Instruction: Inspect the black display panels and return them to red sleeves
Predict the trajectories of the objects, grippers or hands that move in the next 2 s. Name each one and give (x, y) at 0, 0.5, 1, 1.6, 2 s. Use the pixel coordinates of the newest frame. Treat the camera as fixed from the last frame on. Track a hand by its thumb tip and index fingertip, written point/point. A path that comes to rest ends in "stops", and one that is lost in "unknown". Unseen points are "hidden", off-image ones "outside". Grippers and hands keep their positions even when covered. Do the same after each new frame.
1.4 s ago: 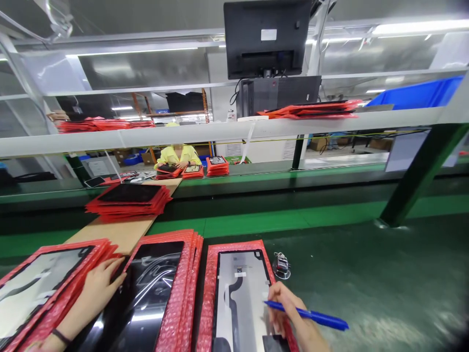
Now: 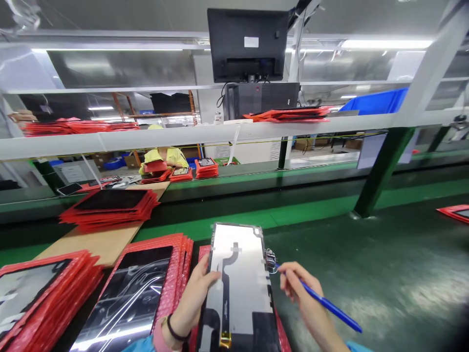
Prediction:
blue pen: (322, 301) (318, 285) (290, 273) (299, 263) (281, 247)
black display panel: (238, 288) (220, 256) (215, 248) (219, 255) (230, 227)
left hand: (224, 271)/(221, 253) (194, 232)/(181, 219) (194, 234)/(184, 222) (194, 234)/(190, 220) (206, 252)/(216, 238)
right hand: (284, 268)/(278, 275) (268, 259)/(255, 248) (247, 245)/(256, 256) (257, 239)/(249, 234) (272, 234)/(257, 216)

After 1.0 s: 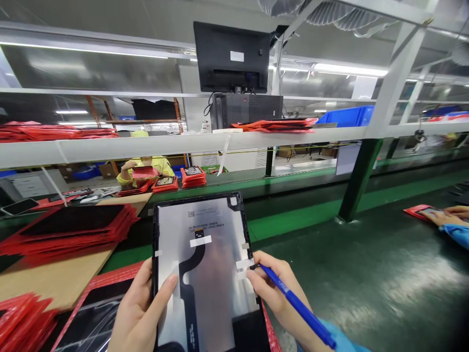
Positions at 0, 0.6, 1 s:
blue pen: (297, 304) (304, 289) (284, 272)
black display panel: (207, 279) (212, 285) (223, 249)
left hand: (180, 266)/(167, 247) (180, 264)/(174, 243) (195, 285)/(207, 265)
right hand: (245, 272)/(255, 285) (254, 262)/(245, 255) (273, 258)/(254, 234)

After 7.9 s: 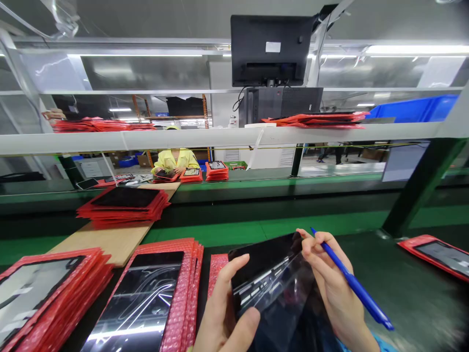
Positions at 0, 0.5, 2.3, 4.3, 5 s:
blue pen: (352, 280) (350, 268) hidden (300, 324) (298, 339)
black display panel: (278, 298) (270, 294) hidden (124, 344) (149, 344)
red bubble-wrap sleeve: (218, 274) (218, 274) hidden (141, 322) (144, 314)
left hand: (253, 301)/(243, 257) (231, 278)/(245, 286) unknown

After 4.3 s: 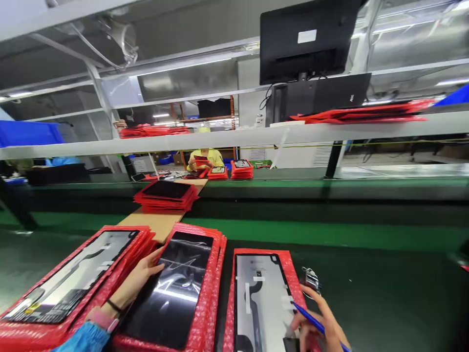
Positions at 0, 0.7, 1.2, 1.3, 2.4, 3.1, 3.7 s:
blue pen: (320, 326) (317, 340) (327, 331) (329, 331) (381, 314) (341, 287) (328, 287)
black display panel: (170, 288) (190, 279) stops
black display panel: (262, 303) (262, 303) (262, 303) (265, 310) (267, 263) (253, 250) (254, 256)
red bubble-wrap sleeve: (177, 286) (180, 257) stops
left hand: (169, 260)/(172, 249) (236, 300)/(239, 280) (235, 275)/(236, 273) (238, 269)/(238, 269) (245, 244)/(230, 217) (235, 238)/(221, 216) (239, 239)/(228, 218)
right hand: (325, 309)/(295, 296) (282, 322)/(296, 340) (285, 309)/(301, 330) (288, 305)/(300, 325) (321, 279)/(311, 255) (291, 267)/(286, 262) (286, 251)/(294, 261)

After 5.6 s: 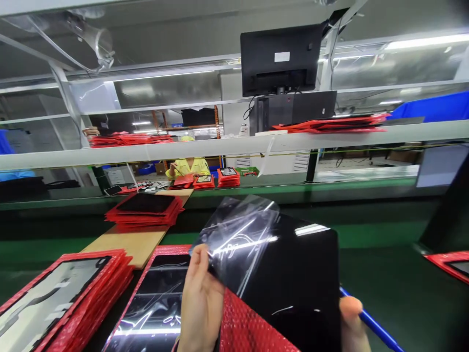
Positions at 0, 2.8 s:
blue pen: (371, 322) (354, 341)
black display panel: (275, 274) (237, 282)
left hand: (206, 249)/(204, 244) (189, 254)/(187, 262)
right hand: (354, 290)/(298, 270) (288, 309)/(284, 318)

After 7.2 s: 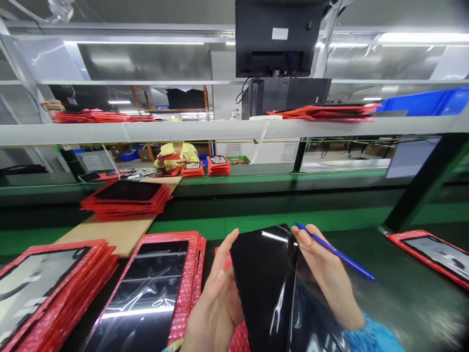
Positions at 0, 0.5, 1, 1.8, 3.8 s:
blue pen: (334, 251) (326, 247) (320, 243) (309, 269) (311, 320)
black display panel: (273, 291) (273, 294) (271, 295) (247, 303) (143, 310)
red bubble-wrap sleeve: (238, 332) (238, 332) (238, 332) (238, 332) (158, 310)
left hand: (225, 261)/(235, 228) (241, 257)/(230, 226) (246, 261)/(233, 224) (226, 249)/(219, 239) (142, 259)/(129, 246)

